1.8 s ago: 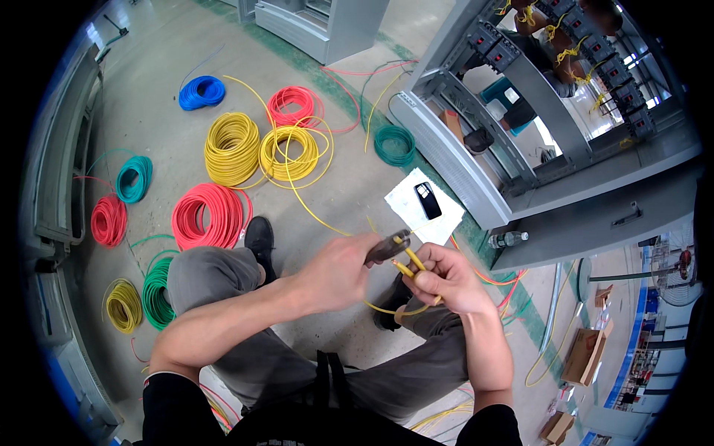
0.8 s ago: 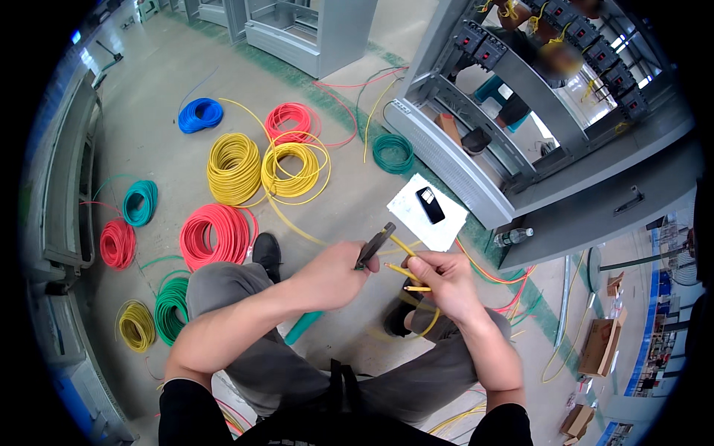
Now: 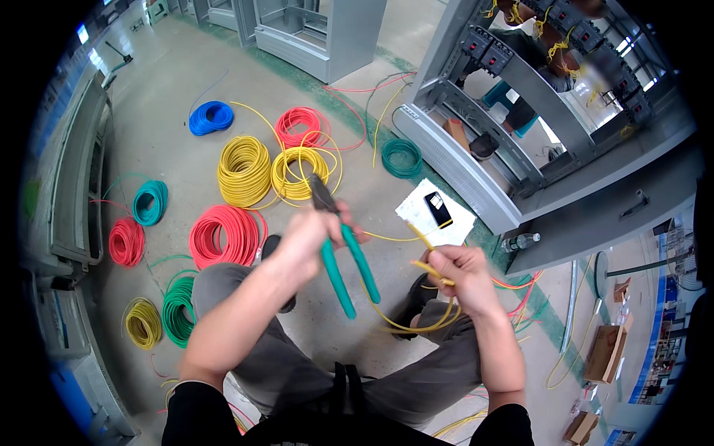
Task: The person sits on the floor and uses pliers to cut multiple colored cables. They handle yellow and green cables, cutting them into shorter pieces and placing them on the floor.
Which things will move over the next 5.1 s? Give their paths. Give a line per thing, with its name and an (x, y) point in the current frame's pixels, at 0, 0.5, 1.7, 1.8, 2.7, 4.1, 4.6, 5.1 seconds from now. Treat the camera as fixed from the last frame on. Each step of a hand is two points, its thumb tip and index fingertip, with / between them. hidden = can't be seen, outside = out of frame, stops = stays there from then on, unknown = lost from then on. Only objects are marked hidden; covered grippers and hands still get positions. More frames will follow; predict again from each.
green-handled pliers: (338, 234) (330, 308) (335, 329) stops
bunch of cut yellow cables: (444, 314) (462, 291) (379, 277) (379, 266) (351, 225) (356, 231) stops
bright green cable piece: hidden hidden hidden hidden (493, 339) (499, 336) (513, 320) (473, 255)
bright green cable piece: hidden hidden hidden hidden (496, 340) (501, 335) (512, 323) (476, 255)
thin dark green cable piece: hidden hidden hidden hidden (473, 335) (477, 348) (506, 328) (459, 270)
left hand: (344, 234)/(350, 217) (336, 309)/(328, 307) (374, 274)/(372, 280) (372, 266)/(370, 273) (336, 230)/(330, 222) (337, 292)/(335, 288) (374, 260)/(377, 261) (431, 297)/(433, 290)
right hand: (434, 249)/(421, 264) (497, 236)/(468, 248) (545, 223)/(539, 216) (556, 228)/(548, 220) (476, 336)/(473, 343) (501, 340)/(499, 335) (578, 304)/(579, 288) (456, 266)/(448, 257)

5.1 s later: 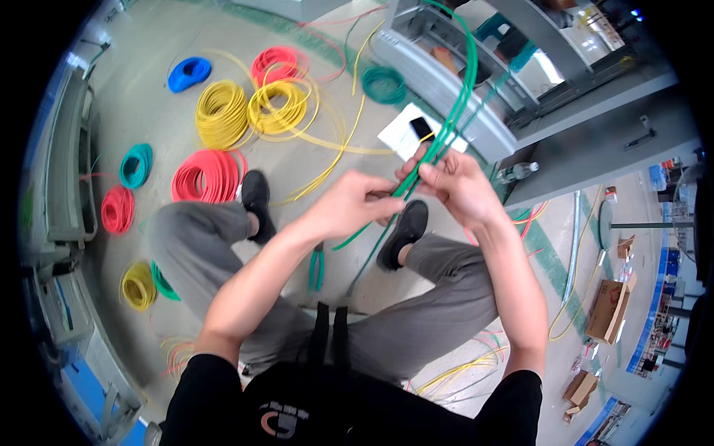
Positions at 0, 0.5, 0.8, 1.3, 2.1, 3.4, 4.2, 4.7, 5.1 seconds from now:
bright green cable piece: (437, 145) (383, 158) (389, 157) (398, 193) (370, 206) (352, 185) stops
bright green cable piece: (441, 145) (382, 162) (388, 161) (408, 190) (380, 203) (436, 197) (395, 209) (347, 212) (347, 212)
thin dark green cable piece: (430, 173) (395, 180) (407, 151) (477, 105) (574, 156) (483, 156) (517, 110) (531, 96) (511, 113)
left hand: (399, 205)/(402, 200) (382, 179)/(391, 183) (387, 190)/(396, 189) (338, 260)/(341, 254) (333, 261)/(336, 249) (324, 267)/(326, 261) (323, 254)/(318, 250) (337, 246)/(334, 248) (348, 76)/(347, 78)
right hand: (423, 165)/(414, 157) (390, 137)/(375, 139) (411, 126)/(400, 121) (473, 110)/(460, 100) (567, 137)/(562, 129) (499, 147)/(496, 116) (512, 119)/(511, 103) (520, 102)/(533, 93) (525, 111)/(506, 103)

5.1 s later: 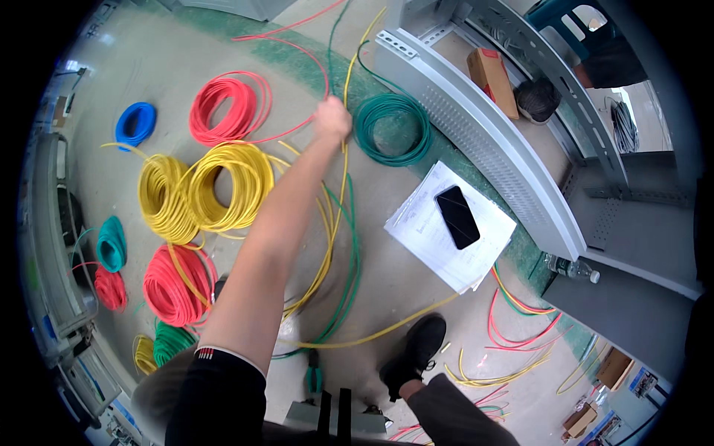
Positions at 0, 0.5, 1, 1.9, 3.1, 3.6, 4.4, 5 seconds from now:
thin dark green cable piece: outside outside outside outside outside outside (427, 439) outside
thin dark green cable piece: (331, 50) (323, 106) (205, 328) outside outside outside outside outside
left hand: (338, 108)/(337, 110) (329, 98)/(332, 96) (253, 321)/(281, 322) outside (307, 439)/(315, 437) (312, 431)/(319, 429) (317, 430)/(325, 429) outside
right hand: outside outside outside (467, 438)/(452, 407) (615, 388)/(618, 375) (612, 424)/(621, 411) (620, 379)/(608, 386) outside

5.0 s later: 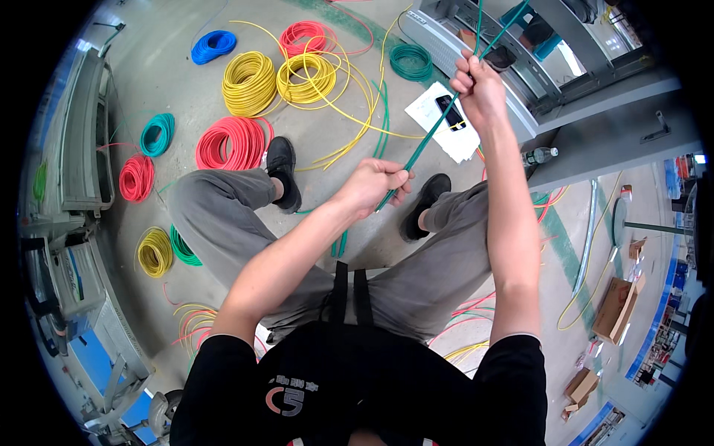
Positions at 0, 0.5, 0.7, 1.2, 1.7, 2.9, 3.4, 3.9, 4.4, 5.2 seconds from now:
green-handled pliers: (339, 243) (339, 243) (339, 243) (339, 243) (339, 243) (418, 117) (400, 129) (352, 210) (331, 241) (331, 241)
thin dark green cable piece: (437, 125) (443, 115) (436, 116) (437, 150) (484, 152) (482, 180) (420, 125) (465, 72) (472, 150) (483, 185)
thin dark green cable piece: (435, 125) (449, 113) (450, 110) (462, 141) (493, 141) (487, 162) (419, 112) (467, 61) (472, 138) (469, 171)
left hand: (407, 174)/(412, 180) (410, 178)/(417, 184) (401, 184)/(407, 191) (358, 242)/(364, 247) (377, 210)/(377, 203) (415, 147)/(414, 113) (407, 141)/(401, 134) (355, 214)/(348, 217) (390, 176)/(382, 158) (415, 191)/(407, 192)
right hand: (475, 56)/(462, 52) (481, 60)/(466, 55) (486, 63)/(468, 56) (547, 69)/(535, 57) (562, 74)/(549, 62) (445, 111)/(440, 113) (422, 113)/(420, 116) (472, 63)/(474, 57) (574, 93)/(567, 93) (580, 111)/(574, 109)

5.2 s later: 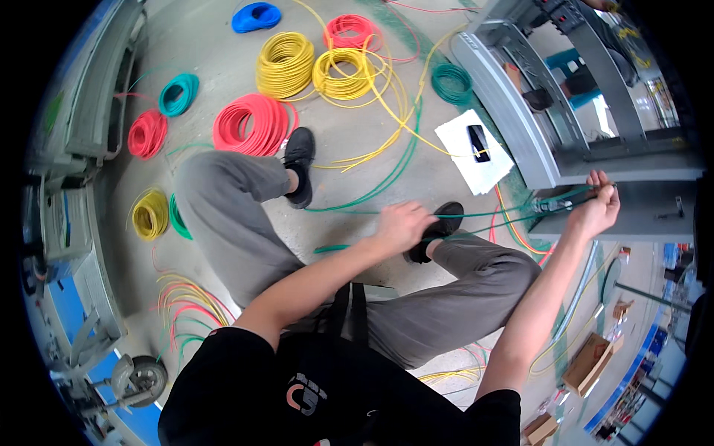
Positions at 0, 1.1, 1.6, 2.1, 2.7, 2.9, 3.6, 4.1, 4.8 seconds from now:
bright green cable piece: (393, 173) (393, 173) (393, 173) (393, 173) (388, 156) (399, 158) (401, 156) (333, 40) (483, 73)
thin dark green cable piece: (496, 225) (393, 223) stops
thin dark green cable piece: (491, 213) (498, 205) (378, 223) (369, 192) (376, 175) stops
long green cable with coil: (180, 217) (180, 217) (180, 217) (180, 217) (180, 217) (180, 217) (180, 217) (180, 217) (203, 207)
left hand: (434, 221)/(426, 220) (438, 231)/(440, 222) (369, 232)/(368, 230) (363, 205)/(360, 204) (357, 189)/(357, 186) (372, 189)/(373, 185) (382, 166)/(379, 164) (198, 70)/(194, 71) (255, 218)/(255, 218)
right hand: (611, 183)/(605, 180) (571, 165)/(569, 160) (552, 152)/(556, 142) (546, 152)/(547, 142) (539, 149)/(538, 139) (530, 142)/(528, 130) (447, 158)/(441, 134) (460, 133)/(452, 150) (471, 133)/(459, 146)

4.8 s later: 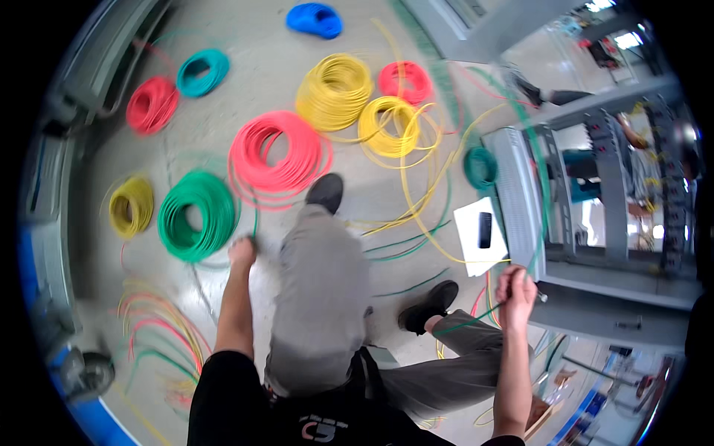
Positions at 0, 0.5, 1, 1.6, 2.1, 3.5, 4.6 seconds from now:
bright green cable piece: (543, 212) (535, 201) (532, 317) (517, 302) (498, 253) (499, 260) (441, 356)
long green cable with coil: (197, 216) (173, 251) (548, 287) (540, 191) (516, 150) (470, 176) (407, 283)
left hand: (251, 246)/(249, 245) (42, 215)/(35, 197) (642, 155)/(637, 147) (432, 395)/(425, 398) (455, 354)/(447, 355) (478, 334)/(473, 331) (444, 404)/(447, 404)
right hand: (523, 268)/(507, 272) (524, 266)/(505, 259) (601, 351)/(587, 320) (592, 257)/(584, 238) (578, 223)/(560, 212) (510, 326)/(492, 313) (449, 417)/(436, 413)

